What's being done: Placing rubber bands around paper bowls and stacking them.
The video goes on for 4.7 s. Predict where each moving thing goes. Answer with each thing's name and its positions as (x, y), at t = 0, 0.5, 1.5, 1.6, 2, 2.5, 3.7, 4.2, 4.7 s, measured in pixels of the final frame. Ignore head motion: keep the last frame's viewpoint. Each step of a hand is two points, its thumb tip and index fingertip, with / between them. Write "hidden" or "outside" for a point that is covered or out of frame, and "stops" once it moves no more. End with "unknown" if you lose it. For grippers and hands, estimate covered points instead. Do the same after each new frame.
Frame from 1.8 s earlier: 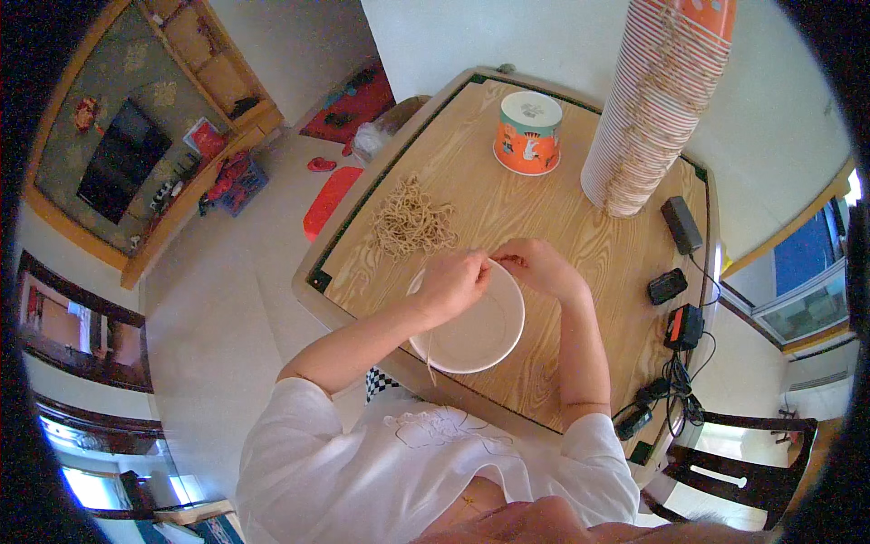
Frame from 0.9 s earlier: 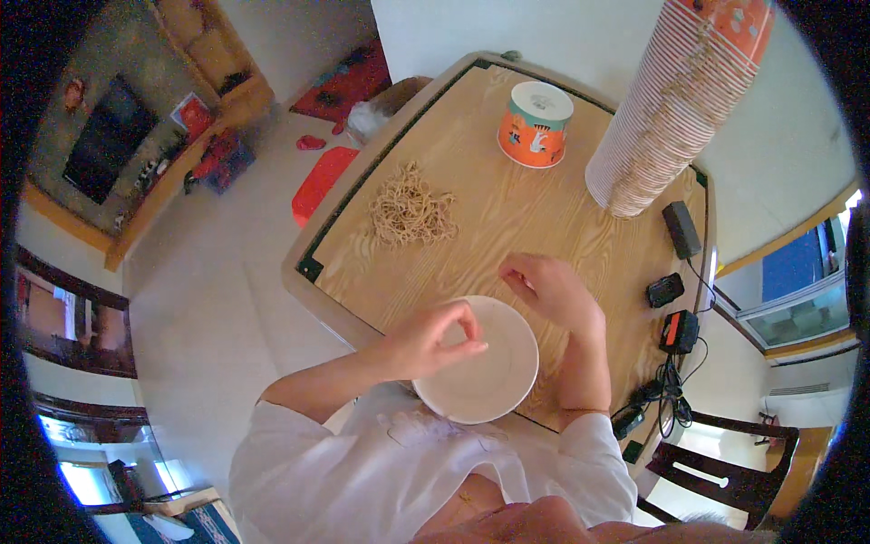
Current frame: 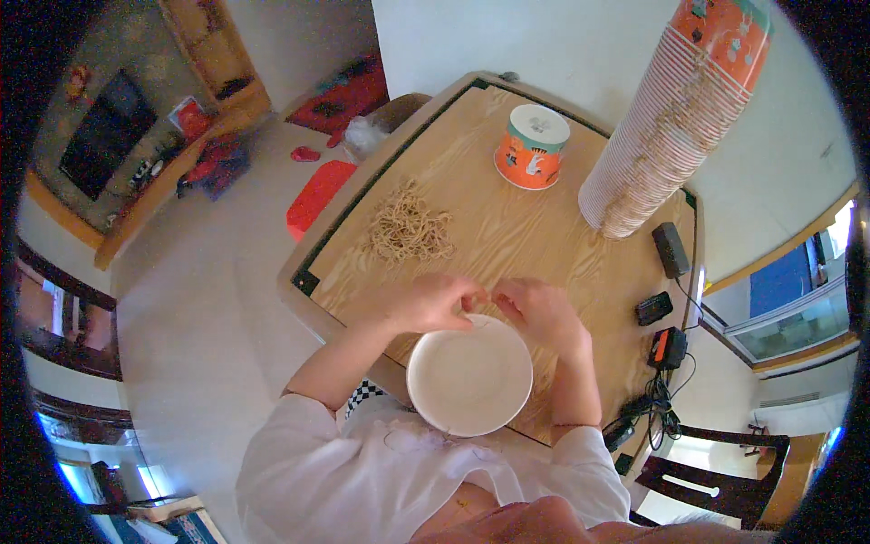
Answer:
orange paper bowl with white inside: (469, 375) (502, 354) (498, 340) stops
piece of tan twine: (487, 307) (504, 287) (508, 290) (507, 290) (509, 290) (510, 289) (515, 282) (514, 290) (509, 289)
left hand: (474, 325)/(475, 303) (491, 287)/(499, 276) (510, 290)/(516, 295) (507, 288)/(513, 294) (508, 285)/(514, 291) (511, 284)/(516, 291) (497, 288)/(503, 288) (508, 299)/(511, 294) (502, 297)/(504, 289)
right hand: (505, 303)/(504, 299) (518, 283)/(514, 277) (517, 284)/(511, 271) stops

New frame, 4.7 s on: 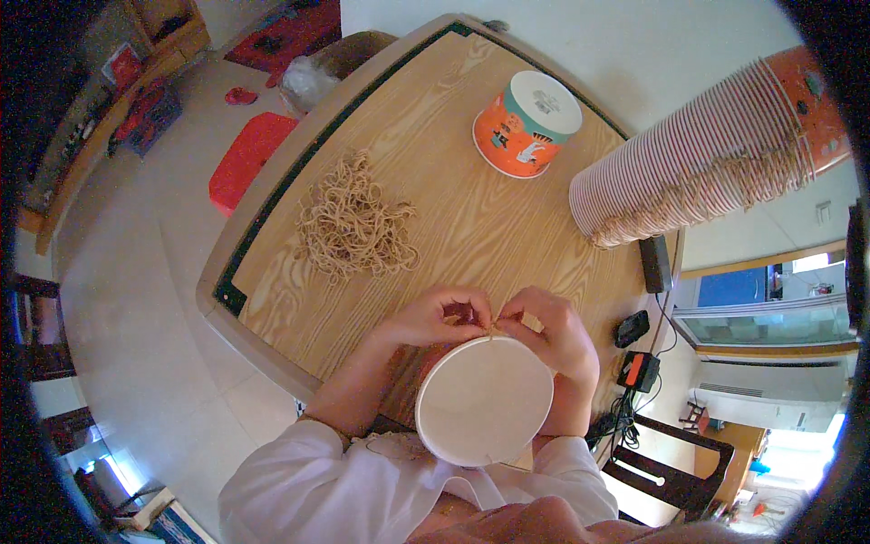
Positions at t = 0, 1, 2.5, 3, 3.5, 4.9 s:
left hand: (482, 337)/(484, 327) (481, 310)/(484, 314) (474, 334)/(482, 336) (478, 320)/(489, 317) (484, 327)/(489, 322) (482, 330)/(482, 321)

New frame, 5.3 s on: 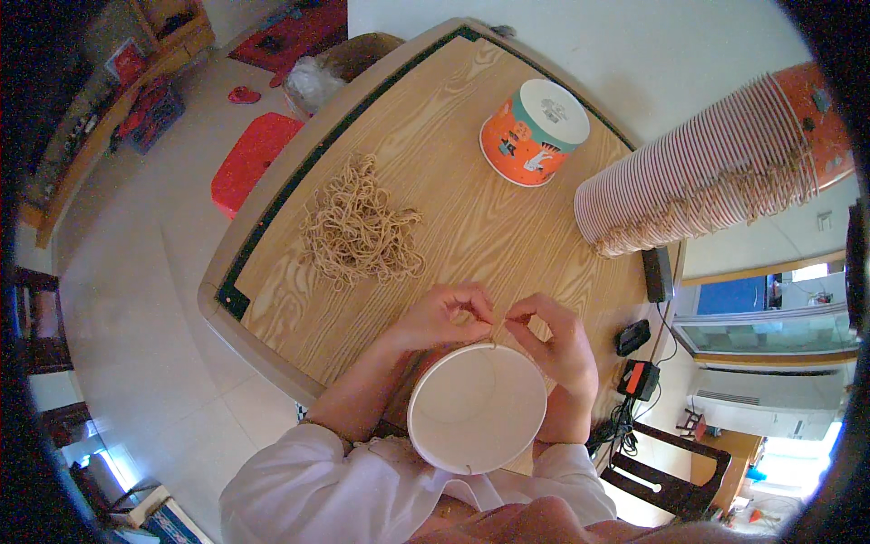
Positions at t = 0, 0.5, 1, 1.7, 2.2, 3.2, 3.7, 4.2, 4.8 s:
orange paper bowl with white inside: (477, 408) (477, 405) (475, 406) (473, 411) (480, 426) (455, 425) (454, 422) (453, 423) (450, 448)
piece of tan twine: (495, 330) (490, 328) (479, 327) (479, 345) (445, 360) (408, 403) (409, 394) (401, 390) (423, 372)
left hand: (487, 332)/(487, 324) (484, 326)/(485, 319) (474, 308)/(474, 306) (428, 327)/(432, 310) (424, 359)/(423, 359) (435, 351)/(454, 326) (448, 345)/(451, 313) (423, 336)/(432, 308) (450, 381)/(462, 335)
right hand: (512, 329)/(514, 317) (504, 328)/(505, 315) (502, 339)/(496, 328) (489, 351)/(489, 338) (492, 360)/(494, 355) (466, 365)/(465, 352) (464, 356)/(464, 346) (462, 370)/(464, 352) (471, 432)/(464, 410)

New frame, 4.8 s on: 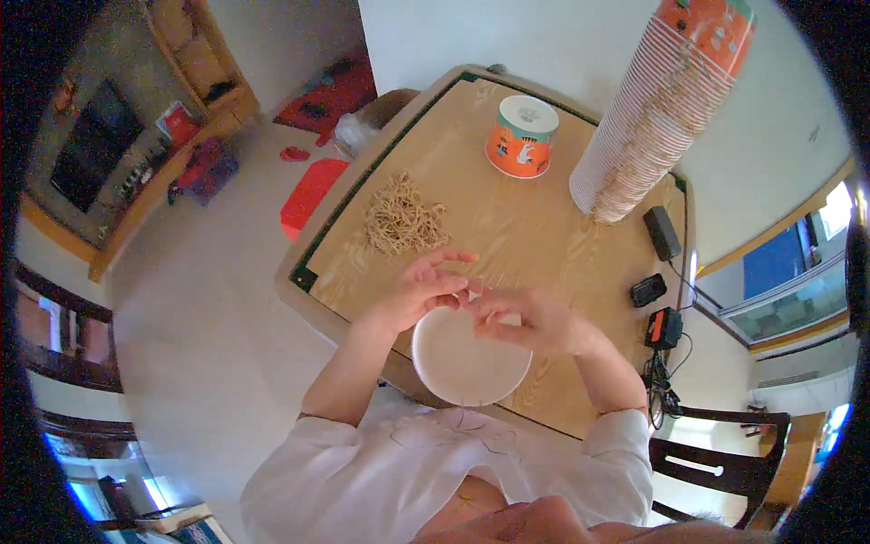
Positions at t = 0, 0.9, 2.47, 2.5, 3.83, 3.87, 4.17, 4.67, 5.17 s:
orange paper bowl with white inside: (470, 355) (478, 341) (492, 341) (493, 338) outside outside (740, 14) (716, 14) (714, 18)
piece of tan twine: (452, 305) (476, 285) (499, 284) (503, 280) hidden hidden hidden hidden hidden
left hand: (462, 283)/(472, 258) (452, 296)/(455, 287) (473, 296)/(476, 285) (473, 294)/(476, 282) unknown
right hand: (485, 334)/(478, 316) (542, 312)/(537, 312) (523, 291)/(518, 292) (527, 290)/(522, 289) unknown

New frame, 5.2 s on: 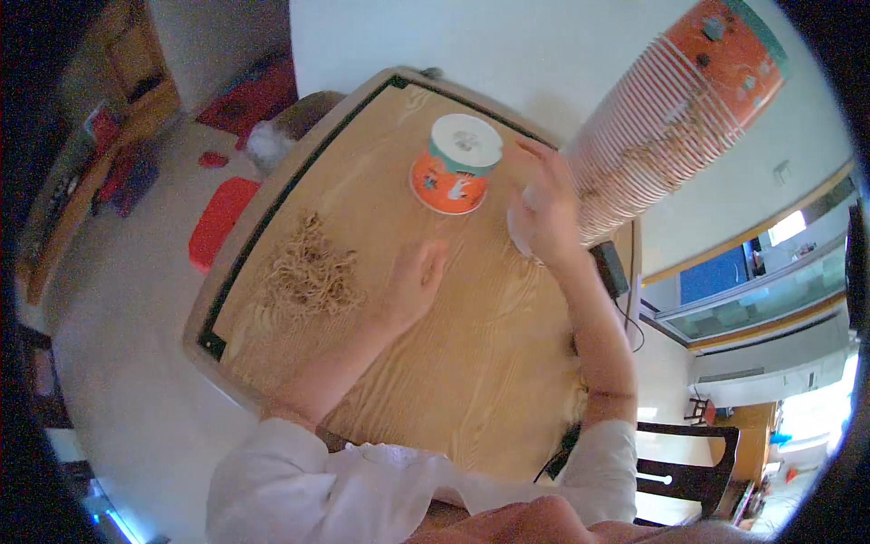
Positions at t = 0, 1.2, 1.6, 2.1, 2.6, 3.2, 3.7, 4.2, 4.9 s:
orange paper bowl with white inside: (455, 165) (418, 379) stops
piece of tan twine: hidden hidden (320, 249) (184, 153) (253, 164) (548, 143) (460, 297) (359, 455) (478, 383)
left hand: (441, 260)/(440, 246) (326, 274)/(323, 271) (327, 226)/(321, 223) (128, 13)/(152, 5) (223, 13)/(240, 26) (258, 297)/(254, 292) (305, 261)/(308, 207) (289, 441)/(290, 433) (472, 402)/(474, 374)
right hand: (514, 179)/(520, 147) (462, 333)/(464, 307) (498, 331)/(504, 301) (507, 338)/(515, 311) (289, 184)/(298, 160) (622, 107)/(615, 103) (387, 223)/(383, 205) (445, 471)/(446, 462) (473, 405)/(479, 396)

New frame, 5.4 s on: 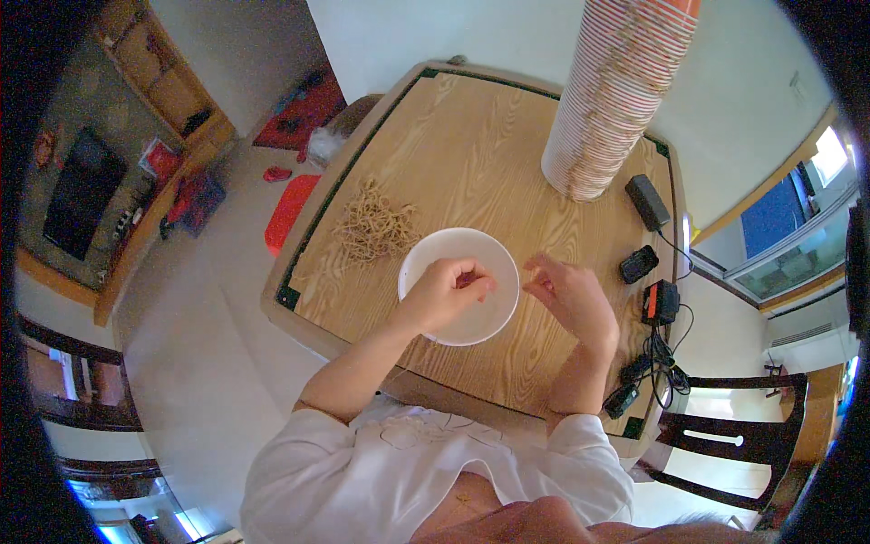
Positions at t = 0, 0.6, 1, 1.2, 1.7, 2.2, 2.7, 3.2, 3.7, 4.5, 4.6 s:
piece of tan twine: (511, 283) (467, 270) (477, 277) (477, 277) (483, 284) (482, 286) (471, 276) (472, 266) (477, 280) stops
left hand: (489, 287)/(486, 289) (459, 271)/(460, 274) (468, 281)/(465, 276) (463, 286)/(457, 283) (461, 289)/(459, 286) (464, 289)/(461, 289) (464, 284)/(465, 280) (463, 273)/(466, 268) (461, 290)/(460, 288) (467, 286)/(466, 283) (466, 286)/(468, 279)
right hand: (529, 284)/(530, 269) (475, 279)/(477, 268) (483, 278)/(488, 277) (497, 275)/(504, 271) (493, 289)/(490, 275) (488, 289)/(488, 279) (479, 291)/(476, 269) (481, 270)/(480, 263) (497, 280)/(498, 271) (483, 288)/(483, 278) (482, 285)/(481, 277)

